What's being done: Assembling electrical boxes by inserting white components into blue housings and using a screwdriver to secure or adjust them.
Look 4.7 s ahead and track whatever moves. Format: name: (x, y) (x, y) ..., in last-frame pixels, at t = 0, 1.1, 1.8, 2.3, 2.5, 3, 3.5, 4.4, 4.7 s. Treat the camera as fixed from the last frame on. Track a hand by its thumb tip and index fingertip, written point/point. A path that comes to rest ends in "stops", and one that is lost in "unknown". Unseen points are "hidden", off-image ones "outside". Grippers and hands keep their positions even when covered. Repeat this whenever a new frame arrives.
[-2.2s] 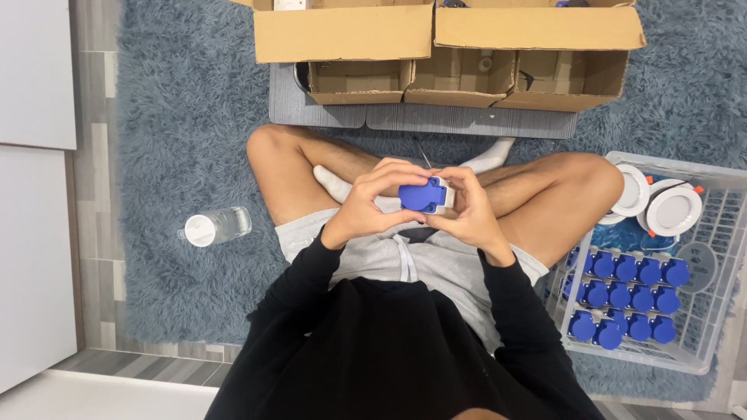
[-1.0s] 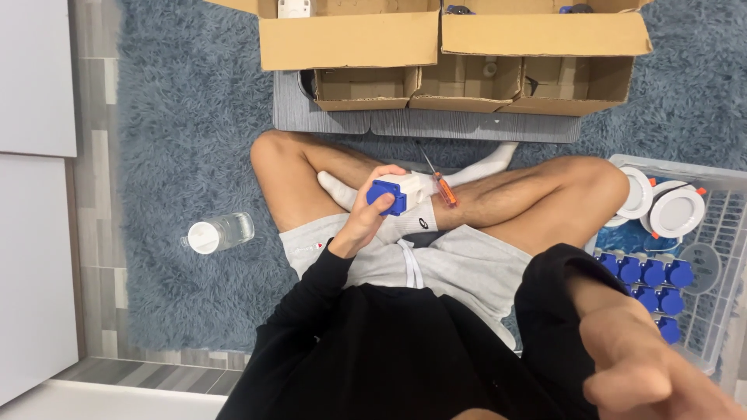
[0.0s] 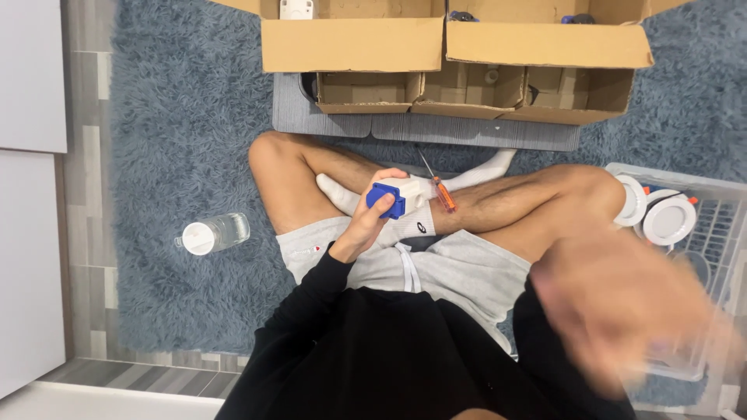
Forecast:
blue and white socket box: (392, 198) (393, 196) (390, 195) (387, 186) (389, 187) (391, 189) (398, 189) (430, 198) (419, 163)
small white plastic cap: hidden hidden hidden (452, 148) (422, 186) (417, 190) (422, 186) (438, 169) (443, 163)
left hand: (394, 201)/(402, 176) (400, 208)/(401, 176) (396, 203)/(398, 174) (394, 187)/(394, 162) (398, 188)/(398, 163) (406, 194)/(400, 166) (420, 203)/(407, 168) (450, 217)/(439, 176) (445, 178)/(429, 140)
right hand: (562, 295)/(563, 259) (446, 83)/(456, 74) (455, 95)/(464, 85) (447, 154)/(453, 138) (422, 193)/(421, 178) (421, 200)/(419, 191) (424, 196)/(423, 192) (450, 179)/(435, 187) (432, 201)/(435, 192)

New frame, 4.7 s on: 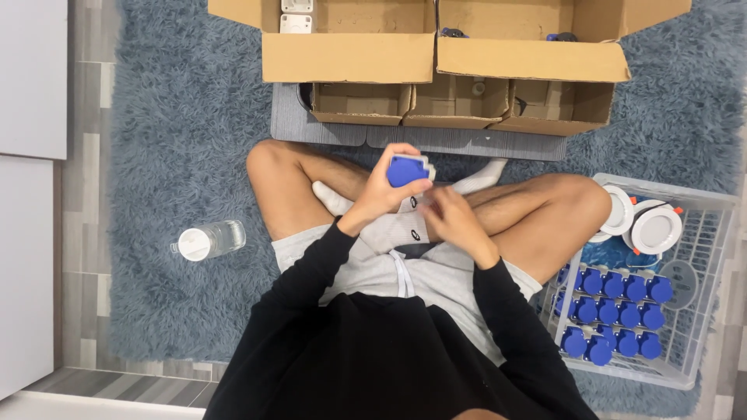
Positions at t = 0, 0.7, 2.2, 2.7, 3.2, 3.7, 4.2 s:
blue and white socket box: (409, 171) (426, 145) (419, 136) stops
orange-handled screwdriver: (421, 184) (431, 187) outside (303, 9) (390, 35) (464, 105) (501, 141)
small metal screw: hidden hidden hidden hidden (359, 88) (370, 130) (385, 154)
left hand: (433, 185)/(418, 149) (440, 166)/(423, 125) (422, 156)/(421, 138) (423, 157)/(422, 134) (390, 141)/(380, 124) (379, 141)/(373, 115) (381, 162)/(385, 151)
right hand: (422, 209)/(425, 200) (431, 204)/(425, 199) (382, 95)/(399, 71) (406, 91)/(425, 52) (486, 84)/(515, 65) (533, 134)/(567, 117) (542, 158)/(574, 141)

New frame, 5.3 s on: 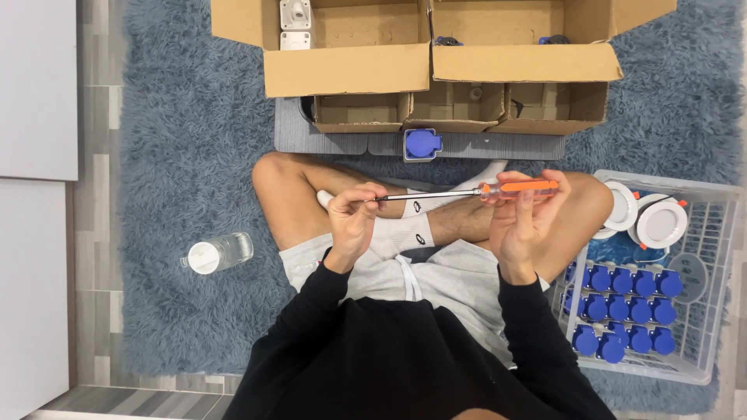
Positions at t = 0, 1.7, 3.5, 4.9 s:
orange-handled screwdriver: (484, 191) (462, 96) (432, 100) (445, 98)
small metal screw: (378, 198) (417, 128) hidden hidden
left hand: (374, 202)/(374, 196) (431, 156)/(414, 129) (430, 161)/(415, 135) (436, 165)/(424, 138)
right hand: (532, 190)/(553, 172) (469, 82)/(480, 71) (413, 78)/(449, 64) (437, 76)/(452, 37)

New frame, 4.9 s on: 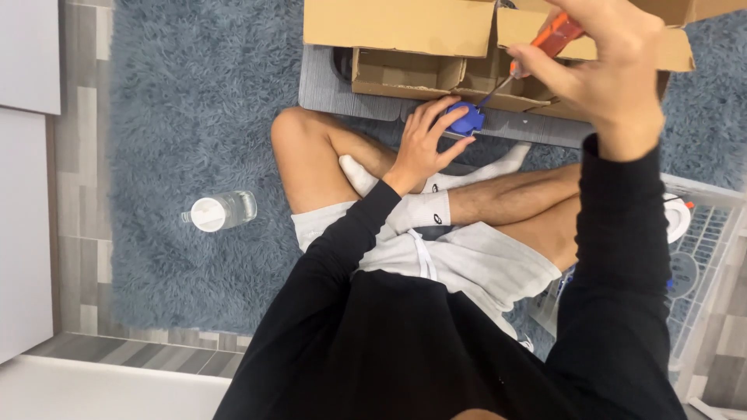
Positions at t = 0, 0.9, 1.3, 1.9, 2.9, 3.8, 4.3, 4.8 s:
orange-handled screwdriver: (521, 65) (517, 70) (517, 81) (511, 69) (537, 82) (469, 69) (429, 78) (459, 85)
left hand: (471, 137)/(466, 106) (469, 138)/(464, 107) (467, 138)/(462, 107) (467, 139)/(460, 109) (468, 144)/(462, 114) (465, 147)/(462, 118) (458, 147)/(456, 126) (463, 142)/(455, 113)
right hand: (514, 38)/outside (505, 37)/outside (536, 80)/outside (485, 46)/outside (558, 74)/(638, 30) (484, 78)/(518, 61) (441, 101)/(470, 91) (483, 104)/(519, 95)

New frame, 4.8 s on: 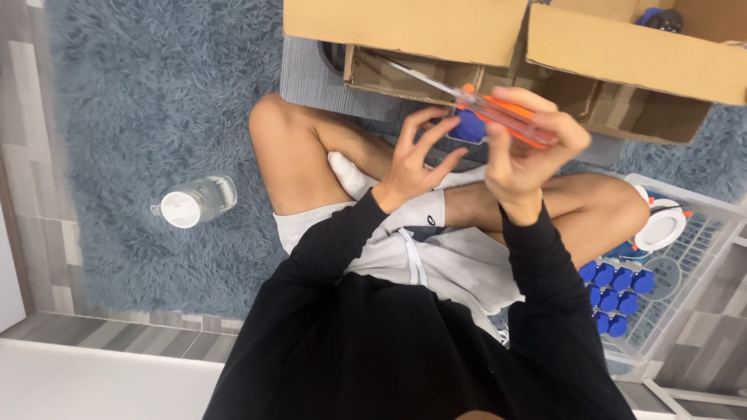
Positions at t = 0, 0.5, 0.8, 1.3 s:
orange-handled screwdriver: (469, 99) (540, 176) (531, 200) (527, 214)
small metal screw: (364, 52) (416, 123) (416, 153) (413, 179)
left hand: (464, 150)/(459, 118) (404, 136)/(409, 101) (400, 149)/(408, 128) (400, 179)/(406, 166)
right hand: (494, 126)/(538, 121) (590, 206)/(624, 204) (581, 228)/(609, 224) (567, 232)/(597, 223)

